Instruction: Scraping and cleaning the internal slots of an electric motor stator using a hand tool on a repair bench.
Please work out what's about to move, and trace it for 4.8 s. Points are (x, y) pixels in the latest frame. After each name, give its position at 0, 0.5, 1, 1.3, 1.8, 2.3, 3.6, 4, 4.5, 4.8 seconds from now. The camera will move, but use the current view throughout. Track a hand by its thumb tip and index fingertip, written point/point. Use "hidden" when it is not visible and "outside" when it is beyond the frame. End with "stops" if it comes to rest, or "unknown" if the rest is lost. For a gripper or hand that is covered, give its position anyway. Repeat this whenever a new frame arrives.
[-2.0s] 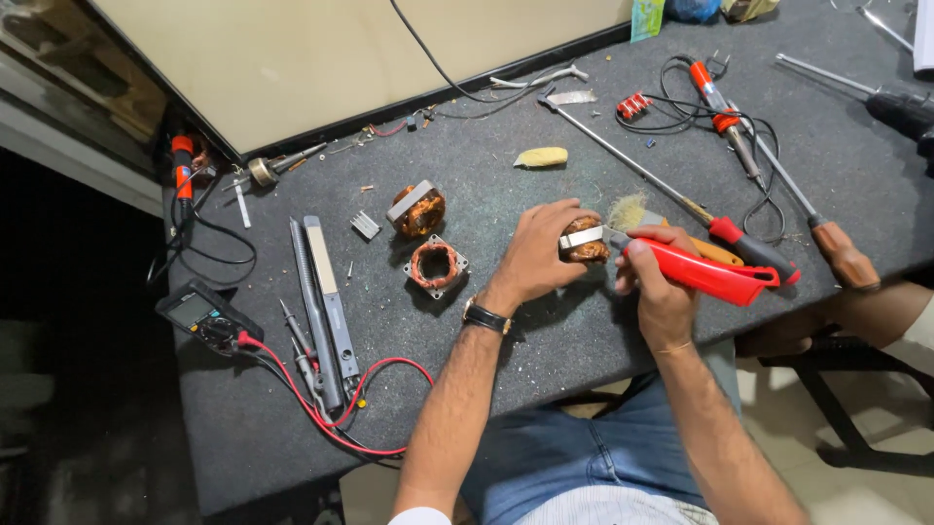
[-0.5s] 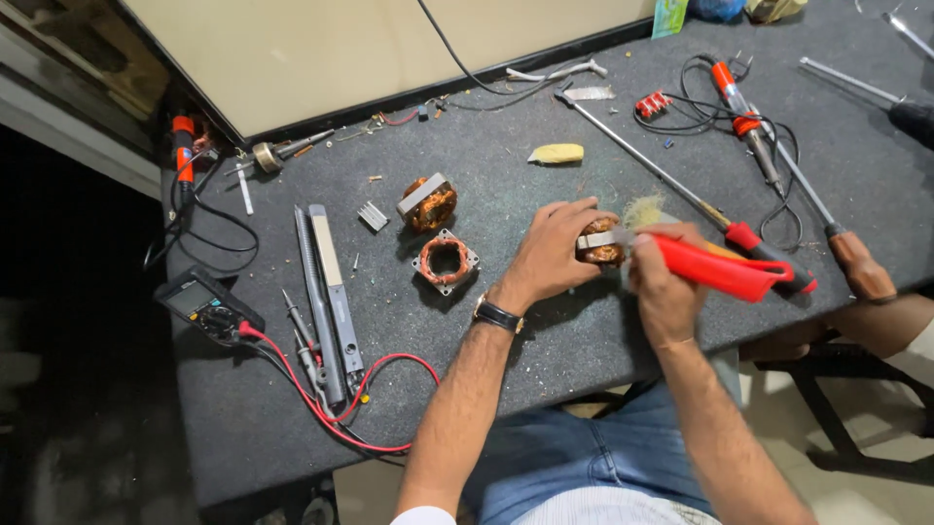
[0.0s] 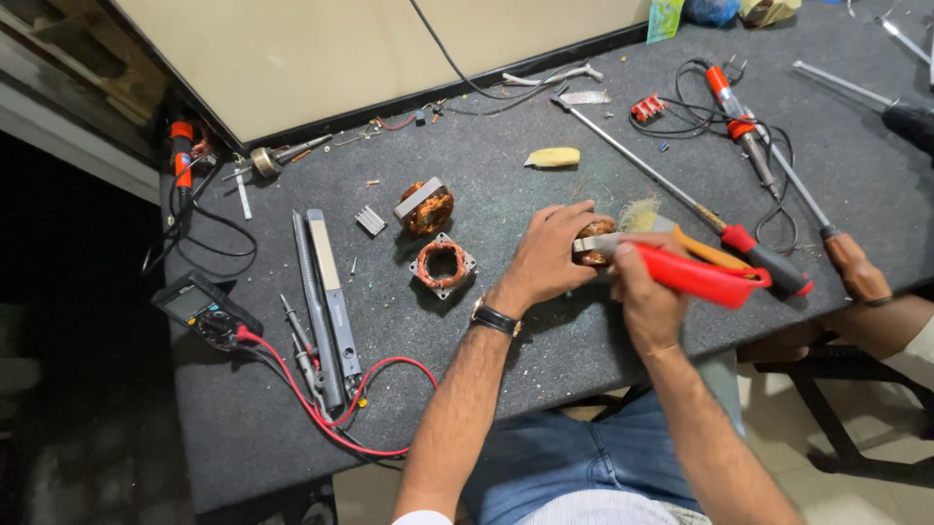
red utility knife: (689, 276) (737, 292) (744, 320) (652, 333) (634, 327) (637, 326) (632, 335) (629, 334) (641, 338) (657, 337)
copper-wound motor stator: (594, 245) (596, 244) (599, 244) (600, 245) (598, 246) (598, 243) (600, 245) (598, 246) (607, 250) (610, 257)
left hand: (599, 276)/(613, 222) (596, 276)/(609, 220) (598, 276)/(612, 220) (625, 277)/(614, 218) (621, 273)/(613, 220) (614, 273)/(612, 220) (619, 282)/(613, 221) (614, 266)/(612, 222) (623, 276)/(609, 229) (627, 277)/(612, 237)
right hand: (621, 244)/(622, 239) (672, 260)/(688, 255) (683, 283)/(696, 259) (609, 299)/(613, 270) (608, 290)/(606, 267) (604, 286)/(602, 267) (601, 301)/(594, 277) (600, 296)/(597, 273) (611, 294)/(608, 275) (628, 299)/(625, 277)

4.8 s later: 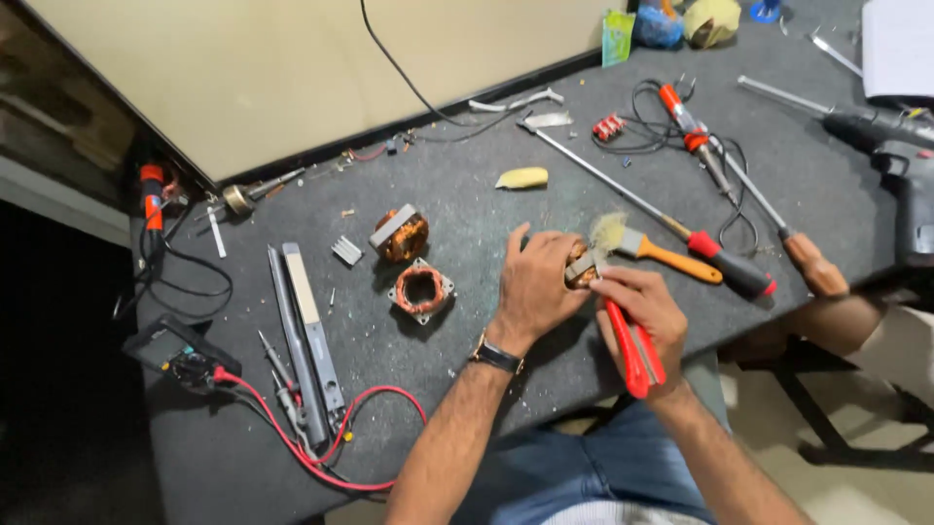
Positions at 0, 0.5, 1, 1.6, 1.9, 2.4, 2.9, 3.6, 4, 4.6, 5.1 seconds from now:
red utility knife: (629, 341) (630, 319) (626, 329) (629, 321) (628, 321) (627, 343) (621, 344) (626, 342) (630, 334) (636, 332) (669, 315)
right hand: (598, 306)/(593, 285) (598, 280)/(596, 265) (587, 289)/(588, 273) (593, 286)/(593, 270) (594, 280)/(592, 267) (586, 301)/(582, 287) (584, 306)/(576, 289) (589, 303)/(583, 287) (585, 294)/(584, 279) (595, 294)/(593, 279) (632, 283)/(635, 258)

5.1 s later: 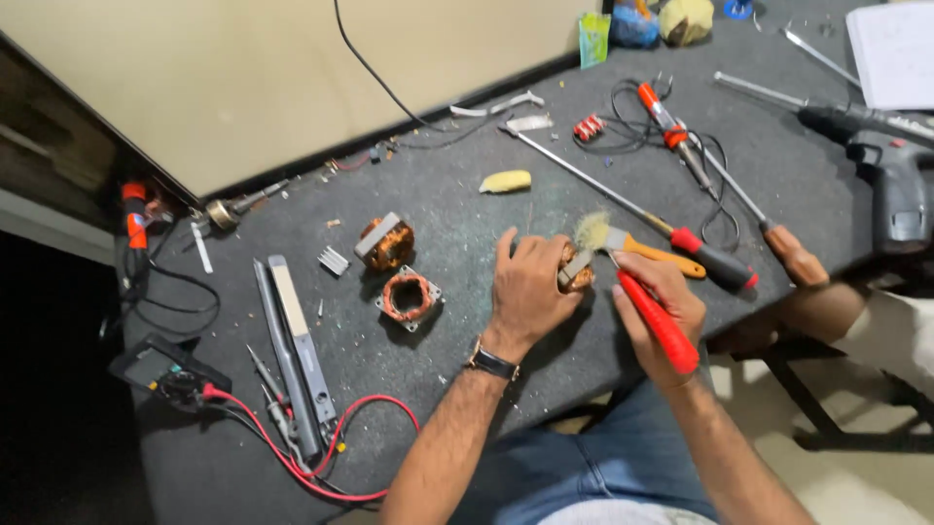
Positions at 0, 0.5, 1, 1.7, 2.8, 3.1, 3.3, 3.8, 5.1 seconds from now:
red utility knife: (654, 316) (630, 329) (635, 326) (648, 296) (638, 342) (636, 342) (624, 346) (628, 339) (629, 347)
left hand: (584, 284)/(568, 248) (589, 285)/(573, 241) (584, 295)/(574, 240) (594, 279)/(573, 241) (601, 299)/(572, 259) (593, 303)/(575, 259) (592, 295)/(572, 259) stops
right hand: (617, 286)/(619, 261) (598, 292)/(601, 273) (598, 293)/(601, 274) (614, 271)/(613, 255) (592, 295)/(596, 283) (589, 295)/(591, 285) (584, 297)/(584, 286) (589, 291)/(590, 281) (587, 299)/(591, 285)

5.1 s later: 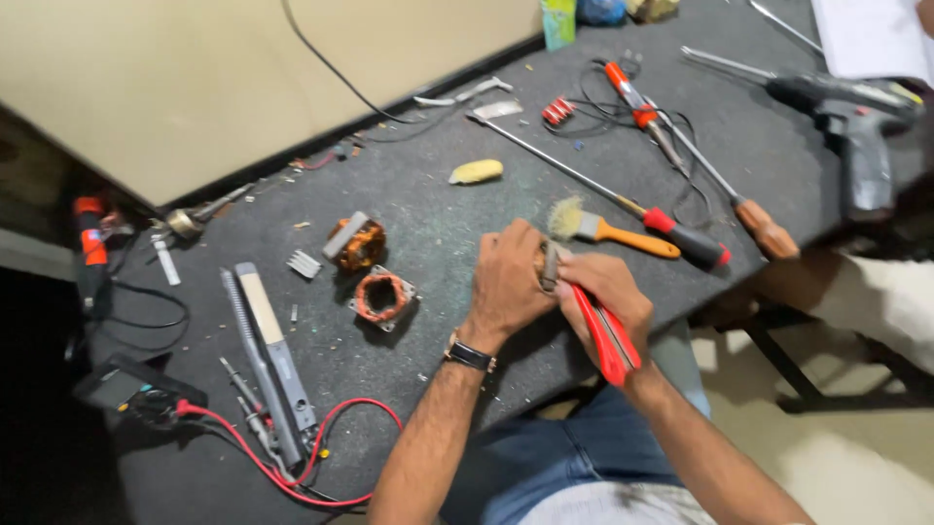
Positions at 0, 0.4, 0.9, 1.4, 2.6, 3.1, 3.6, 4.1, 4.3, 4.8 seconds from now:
red utility knife: (600, 332) (598, 342) (593, 340) (587, 327) (588, 344) (588, 335) (587, 326) (589, 329) (582, 338) (579, 341)
right hand: (556, 287)/(559, 273) (554, 295)/(557, 281) (548, 294)/(550, 278) (543, 283)/(546, 271) (542, 300)/(544, 289) (543, 290)/(547, 281) (542, 282)/(545, 273) (543, 287)/(546, 279) (537, 293)/(539, 286) (535, 296)/(536, 287)

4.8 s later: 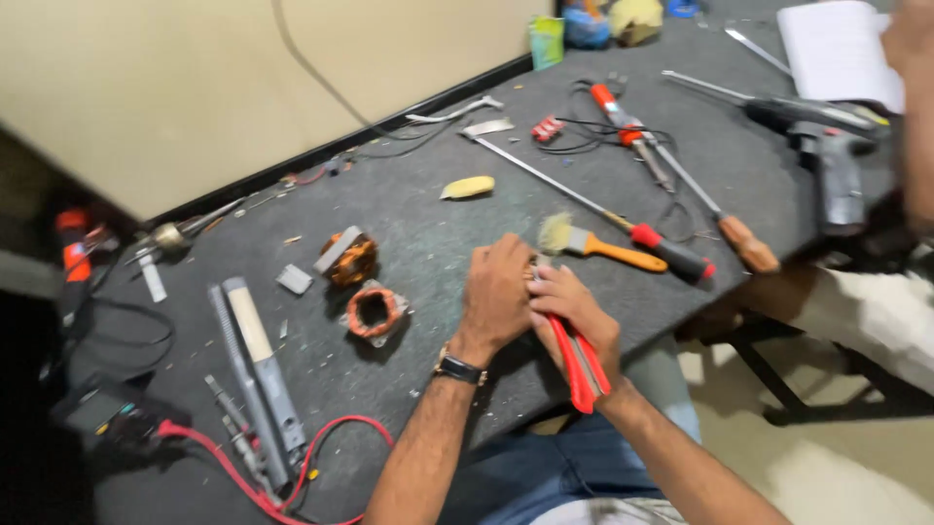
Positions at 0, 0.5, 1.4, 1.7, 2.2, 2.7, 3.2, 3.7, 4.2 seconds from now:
red utility knife: (574, 359) (576, 362) (578, 344) (577, 350) (580, 356) (578, 365) (582, 353) (587, 338) (588, 363)
right hand: (530, 314)/(531, 305) (533, 316)/(536, 308) (544, 301)/(544, 294) (537, 308)/(535, 302) (543, 314)/(541, 306) (532, 319)/(536, 314) (535, 309)/(541, 302) (546, 299)/(546, 294) (540, 323)/(540, 313)

